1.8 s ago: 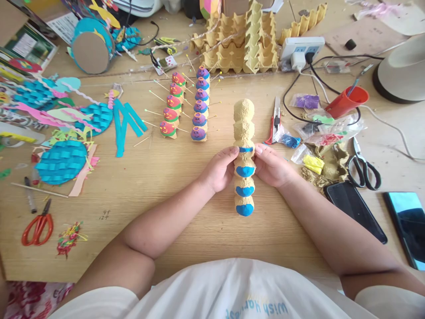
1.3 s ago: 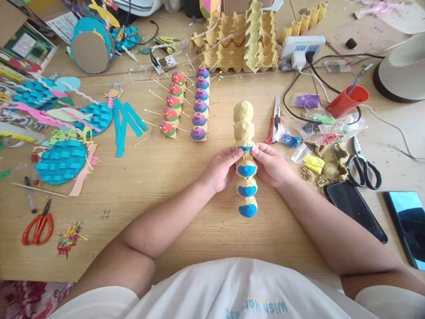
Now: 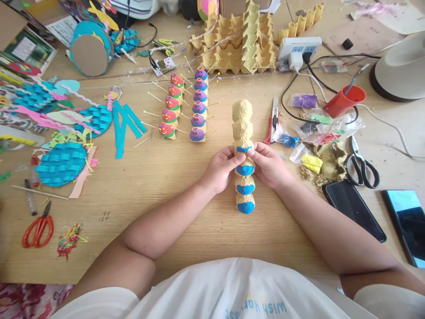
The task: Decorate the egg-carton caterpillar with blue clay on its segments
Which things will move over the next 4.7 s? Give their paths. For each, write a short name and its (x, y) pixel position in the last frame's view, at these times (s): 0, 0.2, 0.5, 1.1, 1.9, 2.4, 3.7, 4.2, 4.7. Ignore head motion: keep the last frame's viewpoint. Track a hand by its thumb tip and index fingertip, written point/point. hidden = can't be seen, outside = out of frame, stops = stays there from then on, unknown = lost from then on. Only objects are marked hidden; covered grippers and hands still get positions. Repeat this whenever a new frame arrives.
egg-carton caterpillar with blue clay: (244, 157) (243, 158) (243, 157) (245, 156) (238, 177) (238, 174) (237, 168) stops
left hand: (249, 150)/(243, 152) (245, 150)/(243, 153) (245, 147)/(241, 153) (220, 131)/(243, 149) (240, 151)/(242, 162) (240, 156)/(240, 162) (231, 156)/(237, 159) (234, 150)/(232, 161) (232, 149)/(235, 161)
right hand: (246, 149)/(250, 154) (245, 151)/(250, 155) (251, 144)/(251, 157) (251, 143)/(253, 155) (241, 163)/(251, 168) (248, 163)/(244, 164) (233, 164)/(246, 165) (233, 164)/(246, 165) (240, 158)/(247, 165)

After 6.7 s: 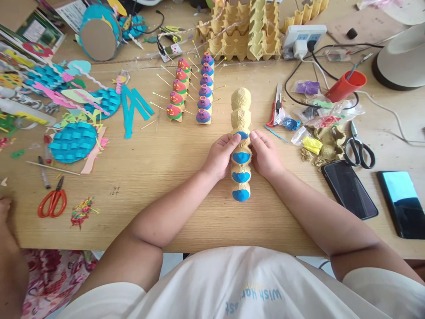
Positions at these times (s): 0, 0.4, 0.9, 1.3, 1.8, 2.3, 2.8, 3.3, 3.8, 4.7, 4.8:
left hand: (242, 129)/(237, 144) (236, 122)/(240, 139) (236, 121)/(238, 141) (232, 120)/(238, 140) (240, 127)/(238, 141) (245, 134)/(236, 144) (246, 132)/(238, 143) (243, 130)/(237, 141) (240, 131)/(237, 143) (245, 135)/(239, 145) (244, 136)/(238, 144)
right hand: (249, 129)/(248, 144) (242, 135)/(249, 144) (241, 136)/(249, 144) (240, 137)/(248, 143) (242, 137)/(248, 142) (248, 132)/(252, 143) (248, 131)/(252, 143) (244, 136)/(248, 141) (239, 141)/(246, 144) (248, 130)/(255, 145) (247, 129)/(254, 144)

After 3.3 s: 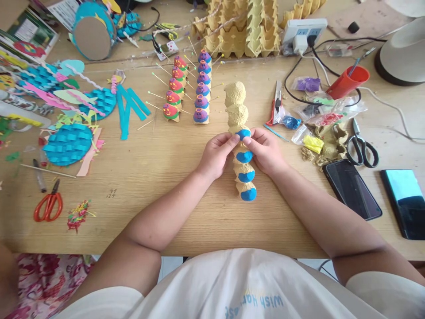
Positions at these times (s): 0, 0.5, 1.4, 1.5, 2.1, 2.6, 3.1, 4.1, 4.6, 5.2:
right hand: (242, 135)/(247, 140) (237, 141)/(245, 143) (246, 129)/(254, 145) (246, 128)/(253, 143) (248, 125)/(247, 141) (247, 126)/(248, 141) (246, 125)/(246, 142) (245, 131)/(250, 143) (247, 131)/(247, 143) (244, 134)/(247, 142)

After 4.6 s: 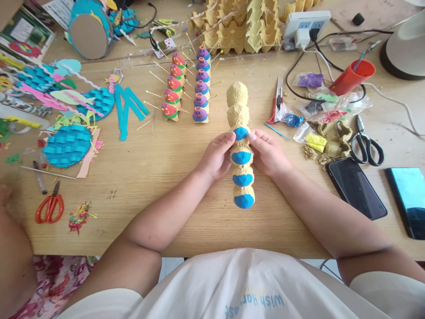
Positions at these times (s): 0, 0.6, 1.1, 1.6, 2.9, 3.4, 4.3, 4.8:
left hand: (237, 124)/(235, 138) (239, 126)/(234, 142) (230, 119)/(236, 138) (230, 123)/(232, 141) (229, 119)/(235, 141) (235, 126)/(229, 145) (228, 119)/(234, 140) (228, 120)/(234, 142)
right hand: (248, 131)/(247, 143) (244, 134)/(247, 141) (242, 137)/(246, 141) (238, 142)/(246, 146) (235, 145)/(249, 148) stops

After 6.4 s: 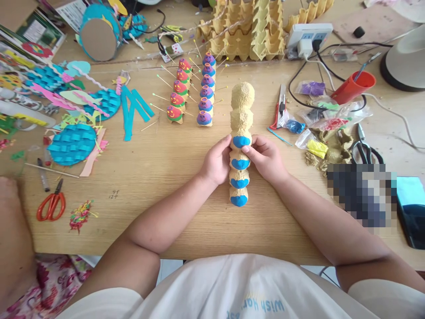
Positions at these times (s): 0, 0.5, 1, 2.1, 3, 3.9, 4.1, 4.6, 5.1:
egg-carton caterpillar with blue clay: (241, 146) (239, 147) (244, 145) (244, 147) stops
left hand: (228, 122)/(238, 142) (230, 121)/(237, 142) (244, 130)/(240, 141) (248, 135)/(243, 140) (247, 136)/(240, 146) (249, 142)/(240, 150) (250, 139)/(240, 150) (246, 136)/(239, 149) (242, 135)/(239, 147)
right hand: (240, 148)/(244, 150) (237, 150)/(242, 151) (244, 140)/(249, 147) (250, 138)/(251, 148) (259, 136)/(256, 148) (257, 133)/(257, 146) (256, 130)/(256, 146) (256, 131)/(253, 146) (254, 131)/(251, 144)

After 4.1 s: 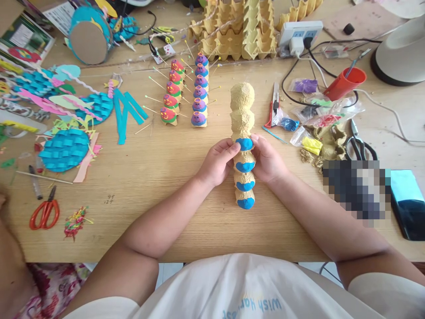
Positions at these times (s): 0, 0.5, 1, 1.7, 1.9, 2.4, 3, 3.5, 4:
left hand: (244, 139)/(235, 150) (240, 135)/(234, 148) (236, 135)/(234, 147) (239, 138)/(236, 148) (238, 139)/(237, 149) (235, 137)/(236, 146) (235, 132)/(235, 142) (234, 132)/(233, 143) (231, 129)/(235, 140)

